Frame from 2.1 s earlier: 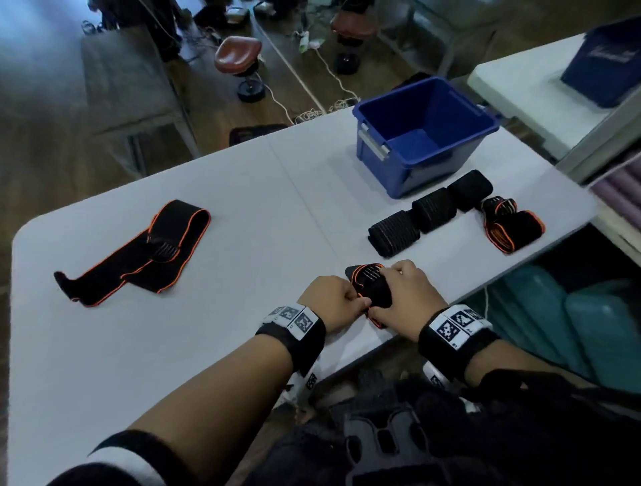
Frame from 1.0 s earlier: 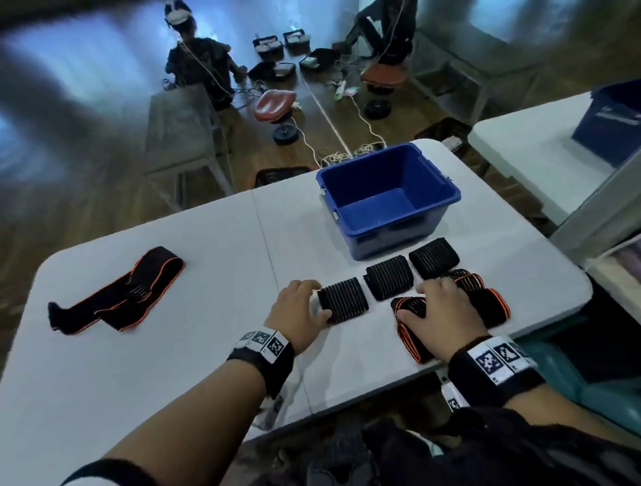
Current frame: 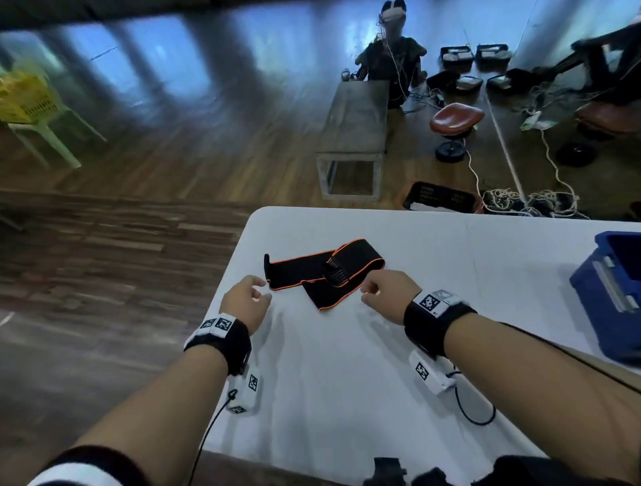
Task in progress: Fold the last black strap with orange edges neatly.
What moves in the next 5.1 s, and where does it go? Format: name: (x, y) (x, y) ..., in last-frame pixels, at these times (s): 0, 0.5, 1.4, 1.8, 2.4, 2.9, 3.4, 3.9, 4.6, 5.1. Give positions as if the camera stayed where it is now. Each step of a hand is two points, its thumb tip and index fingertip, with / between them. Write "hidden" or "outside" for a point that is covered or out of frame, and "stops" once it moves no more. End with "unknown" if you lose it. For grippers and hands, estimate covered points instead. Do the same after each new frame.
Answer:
black strap with orange edges: (330, 273) (319, 275) (340, 284) (335, 252) (414, 231) (482, 288) (465, 282) (445, 366) (435, 369) (441, 368)
left hand: (268, 293)/(264, 284) (266, 282)/(268, 280) (333, 254)/(336, 259) (346, 193)/(331, 187) (413, 142)/(417, 133) (495, 239)/(499, 215) (460, 239)/(471, 198) (424, 288)/(438, 271) (413, 287)/(423, 281) (400, 422)/(426, 420)
right hand: (365, 295)/(364, 294) (332, 292)/(324, 275) (352, 237)/(353, 242) (350, 218)/(373, 218) (447, 210)/(438, 199) (521, 222)/(528, 199) (479, 353)/(478, 322) (483, 441)/(481, 414) (463, 446)/(474, 423) (462, 485)/(467, 425)

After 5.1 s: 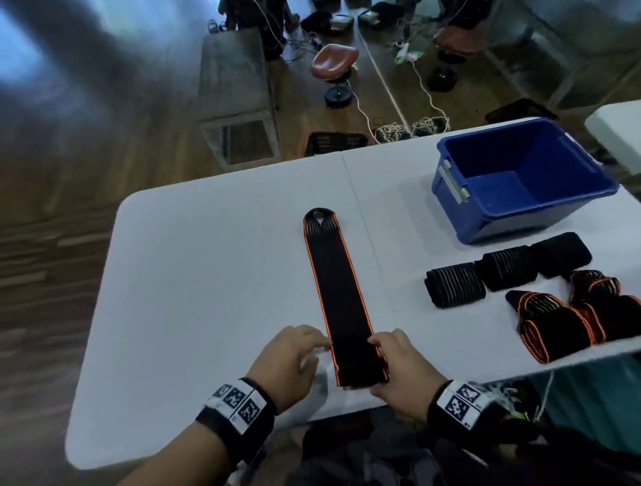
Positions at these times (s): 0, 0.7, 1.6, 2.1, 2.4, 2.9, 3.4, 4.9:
black strap with orange edges: (340, 299) (341, 297) (338, 291) (336, 289) (337, 289) (334, 283) (336, 282) (337, 277)
left hand: (309, 359)/(331, 348) (340, 374)/(336, 357) (335, 346)/(328, 348) (338, 368)/(341, 347) (334, 362)/(344, 334) (329, 335)/(318, 320) (326, 318)/(327, 312) (326, 302)/(313, 316)
right hand: (369, 388)/(366, 338) (376, 369)/(366, 356) (365, 338)/(376, 331) (365, 342)/(365, 342) (370, 366)/(356, 339) (359, 323)/(361, 313) (358, 313)/(359, 304) (352, 298)/(372, 315)

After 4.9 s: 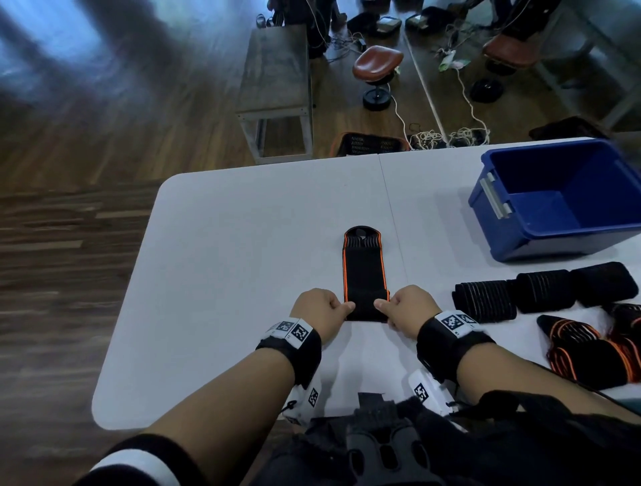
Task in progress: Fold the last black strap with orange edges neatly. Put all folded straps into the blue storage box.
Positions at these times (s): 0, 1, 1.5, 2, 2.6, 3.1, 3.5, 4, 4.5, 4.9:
black strap with orange edges: (365, 278) (365, 276) (364, 276) (367, 289) (393, 320) (474, 368) (488, 364) (512, 366) stops
left hand: (350, 300)/(336, 312) (350, 303)/(349, 294) (352, 290)/(345, 305) (348, 288)/(338, 313) (379, 316)/(370, 317) (459, 364)/(442, 357) (472, 362)/(458, 359) (460, 322)/(456, 327) (525, 217)/(507, 205) (523, 214)/(508, 197)
right hand: (377, 300)/(396, 320) (385, 301)/(379, 300) (383, 285)/(390, 305) (385, 281)/(396, 313) (413, 320)/(418, 324) (484, 383)/(500, 374) (513, 377)/(520, 363) outside/(640, 382) outside (640, 276)/(616, 255)

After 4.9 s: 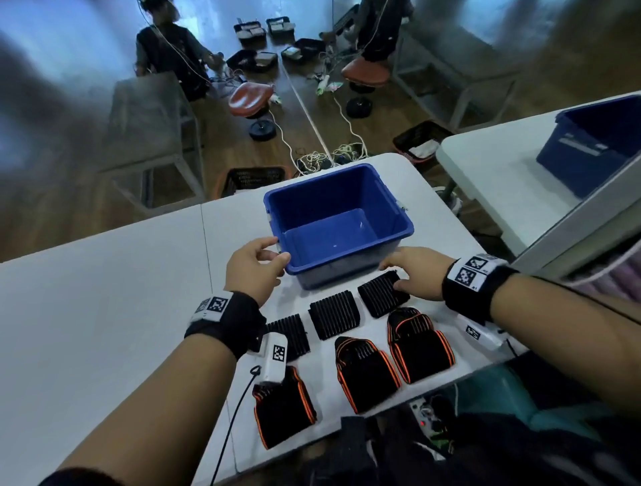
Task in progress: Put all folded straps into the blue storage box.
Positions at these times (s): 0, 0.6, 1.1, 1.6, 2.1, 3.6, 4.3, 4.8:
folded black strap with gray stripes: (384, 294) (383, 297) (407, 272) (359, 229) (344, 250) (339, 259) stops
blue storage box: (338, 224) (352, 221) (357, 221) (367, 230) (374, 230) (374, 229) (365, 225) (364, 224)
left hand: (285, 253)/(276, 238) (295, 250)/(290, 234) (300, 248)/(294, 232) (309, 253)/(304, 237) (311, 254)/(308, 237) (309, 249)/(305, 234) (328, 316)/(319, 298) (338, 322)/(331, 311)
right hand: (394, 285)/(380, 267) (391, 309)/(385, 279) (417, 272)/(409, 261) (369, 227)/(357, 219) (351, 240)/(336, 234) (406, 231)/(417, 186) (405, 254)/(430, 207) (403, 252)/(432, 206)

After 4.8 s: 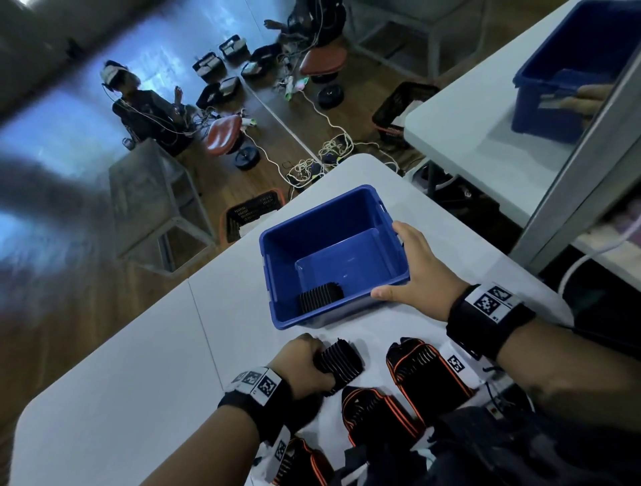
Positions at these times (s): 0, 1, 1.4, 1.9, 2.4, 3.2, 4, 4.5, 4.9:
folded black strap with gray stripes: (339, 364) (286, 297) (316, 254) (324, 271) (321, 277) (314, 278) stops
folded black strap with gray stripes: (303, 411) (303, 411) (303, 411) (303, 411) (303, 411) (303, 411) (291, 404) (291, 405) (256, 375)
left hand: (333, 378)/(325, 366) (276, 305)/(276, 284) (303, 256)/(310, 242) (321, 261)/(315, 256) (313, 261)/(309, 260) (300, 264)/(301, 259) (285, 416)/(281, 396) (285, 417)/(281, 398) (249, 385)/(248, 368)
right hand: (373, 290)/(392, 222) (374, 290)/(393, 223) (374, 293)/(383, 240) (376, 290)/(385, 245) (378, 292)/(385, 247) (378, 293)/(387, 240) (358, 277)/(374, 220) (361, 273)/(381, 218) (361, 273)/(381, 218)

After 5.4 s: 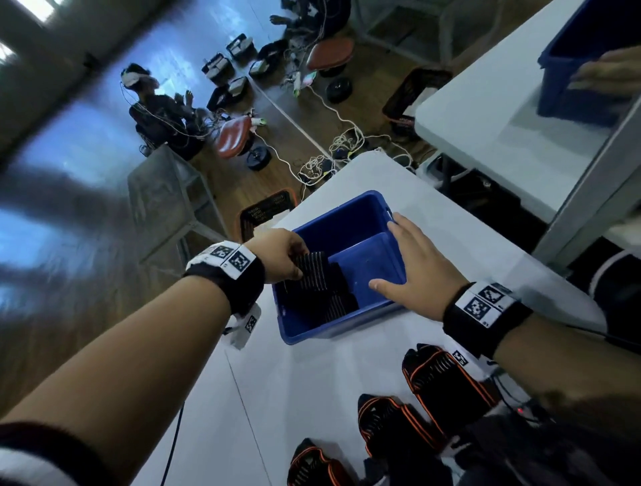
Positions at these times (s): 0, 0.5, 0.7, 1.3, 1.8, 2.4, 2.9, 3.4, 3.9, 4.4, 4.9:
black strap with orange edges: (448, 387) (448, 387) (448, 387) (448, 387) (448, 387) (437, 389) (430, 380) (332, 317) (351, 314) (337, 325) (335, 324)
folded black strap with gray stripes: (309, 273) (327, 287) (327, 287) (309, 319) stops
blue storage box: (339, 268) (341, 265) (341, 265) (332, 277) (315, 304) (319, 299) (318, 300) (317, 302) (308, 309) (305, 314) (306, 308)
left hand: (301, 271)/(306, 255) (320, 282)/(319, 274) (314, 282)/(319, 280) (270, 293)/(254, 276) (256, 328)/(242, 304) (254, 328)/(240, 303) stops
right hand: (374, 278)/(392, 219) (374, 277)/(393, 217) (375, 277)/(393, 217) (372, 286)/(383, 225) (357, 305)/(358, 249) (452, 427)/(404, 359) (437, 402)/(409, 359) (341, 335)/(312, 304) (355, 317)/(345, 305) (350, 321)/(332, 321) (318, 310)/(299, 289)

